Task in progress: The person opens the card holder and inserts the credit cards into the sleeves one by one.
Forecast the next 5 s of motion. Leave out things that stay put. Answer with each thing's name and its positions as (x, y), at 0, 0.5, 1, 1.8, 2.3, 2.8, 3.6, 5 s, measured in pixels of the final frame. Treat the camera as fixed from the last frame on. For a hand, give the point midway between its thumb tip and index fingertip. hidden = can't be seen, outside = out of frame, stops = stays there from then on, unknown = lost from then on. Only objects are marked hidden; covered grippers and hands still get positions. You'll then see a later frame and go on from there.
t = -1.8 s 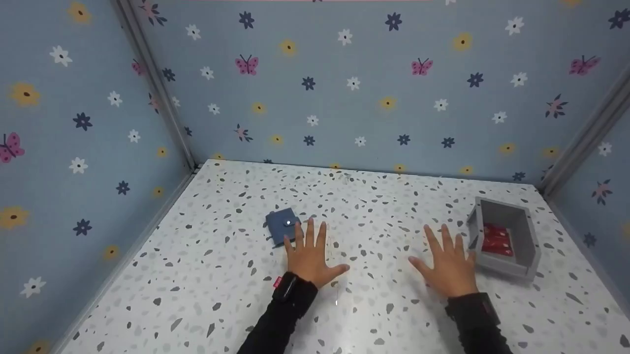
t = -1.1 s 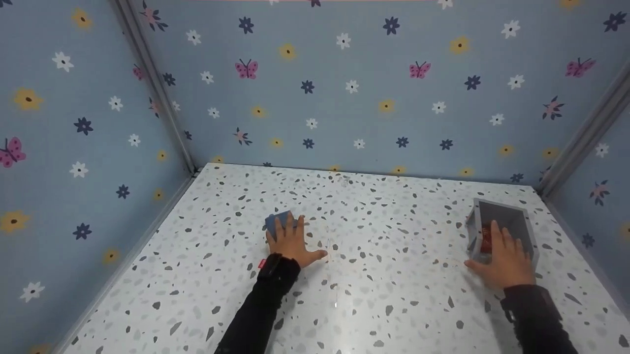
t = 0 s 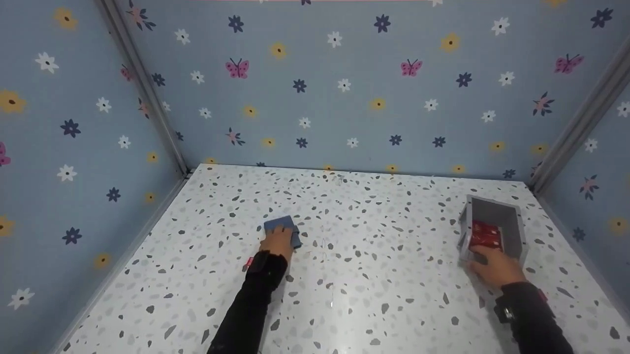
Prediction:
blue card holder: (282, 231) (294, 241) (307, 250) (330, 264) (342, 272) (350, 279) stops
gray plastic bin: (493, 233) (486, 235) (474, 236) (453, 238) (443, 242) (438, 245) stops
left hand: (285, 232) (294, 243) (307, 253) (329, 270) (341, 278) (348, 285) (346, 283) (340, 288)
right hand: (461, 251) (452, 253) (442, 254) (425, 257) (417, 263) (412, 268) (410, 247) (345, 272)

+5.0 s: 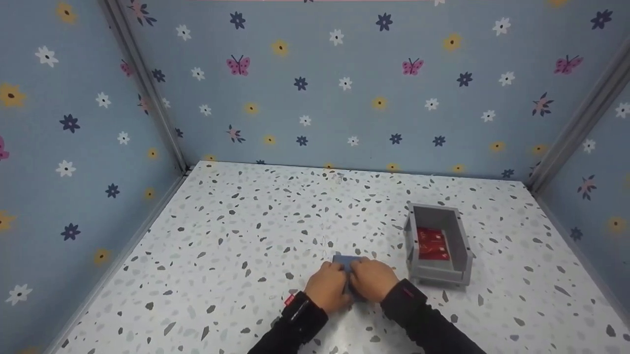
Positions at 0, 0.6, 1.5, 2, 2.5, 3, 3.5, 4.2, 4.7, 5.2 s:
blue card holder: (348, 276) (351, 277) (352, 279) (352, 277) (351, 277) (343, 282) (336, 283) stops
left hand: (340, 285) (340, 283) (342, 285) (364, 286) (361, 280) (325, 260) (314, 271) stops
right hand: (345, 270) (366, 265) (376, 278) (375, 279) (375, 278) (375, 281) (376, 281) (375, 265) (414, 220) (415, 227)

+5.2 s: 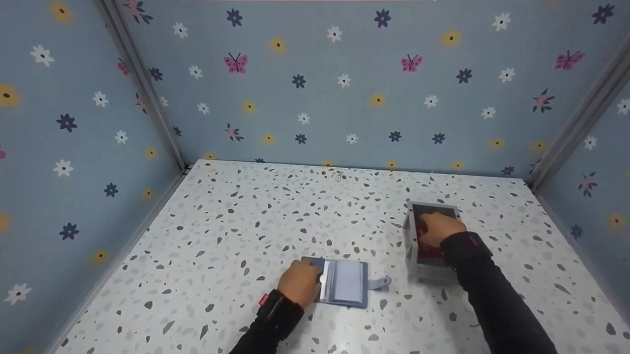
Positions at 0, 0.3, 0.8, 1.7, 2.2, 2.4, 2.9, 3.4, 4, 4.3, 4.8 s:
red VIP card: hidden hidden hidden hidden hidden hidden (436, 229) (414, 221) (376, 263) (369, 269) (366, 270)
left hand: (313, 273) (313, 273) (313, 272) (313, 273) (312, 274) (312, 274) (313, 273) (312, 273) (313, 273) (313, 272) (330, 258)
right hand: (414, 226) (412, 232) (415, 244) (415, 244) (418, 241) (420, 233) (432, 212) (415, 206) (378, 248) (370, 254) (369, 256)

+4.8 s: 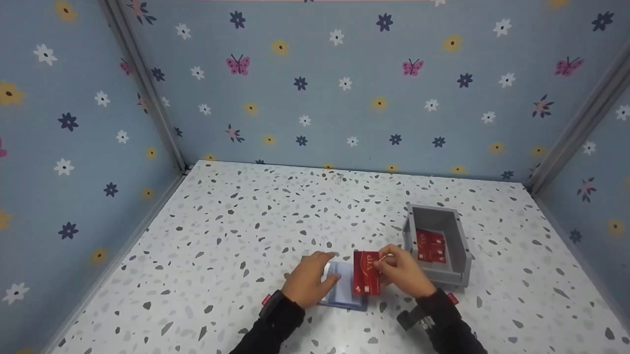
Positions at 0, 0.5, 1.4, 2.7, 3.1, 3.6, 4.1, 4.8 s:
red VIP card: (366, 272) (362, 274) (328, 261) (334, 282) (340, 283) (347, 284) stops
left hand: (330, 261) (346, 259) (313, 244) (318, 266) (325, 269) (329, 278) (334, 273) (328, 277)
right hand: (369, 258) (365, 260) (354, 268) (353, 282) (352, 282) (353, 283) (352, 283) (355, 265)

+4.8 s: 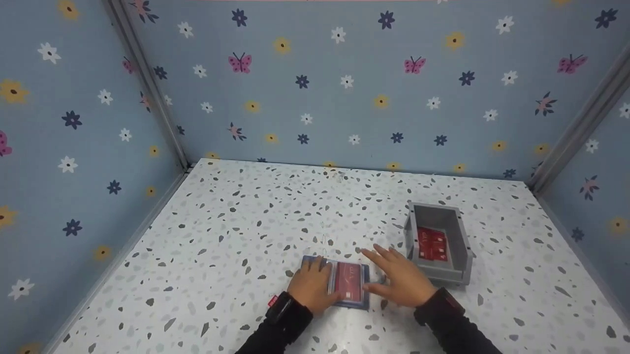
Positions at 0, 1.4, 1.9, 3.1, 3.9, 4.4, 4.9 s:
red VIP card: hidden hidden hidden hidden (427, 229) (425, 207) (382, 231)
right hand: (357, 263) (416, 224) (417, 239) (415, 236) (424, 222) (425, 196) (383, 223)

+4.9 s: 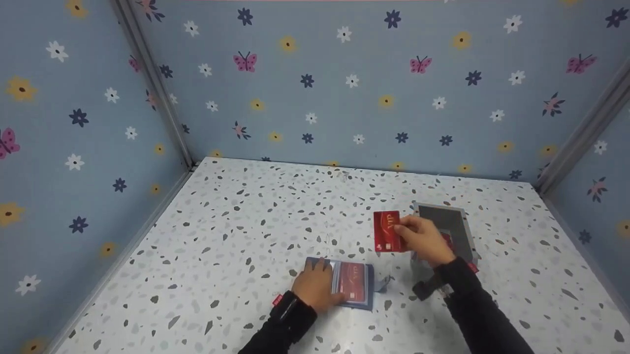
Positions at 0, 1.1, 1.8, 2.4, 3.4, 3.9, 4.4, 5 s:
red VIP card: (353, 282) (353, 282) (356, 282) (355, 277) (325, 274) (321, 277) stops
red VIP card: (387, 231) (376, 272) (378, 275) (381, 272) (368, 272) (355, 273) (346, 279) (346, 280)
left hand: (331, 276) (331, 276) (347, 277) (354, 276) (314, 260) (303, 265) stops
right hand: (388, 223) (377, 265) (378, 266) (382, 263) (370, 265) (355, 262) (347, 267) (345, 267)

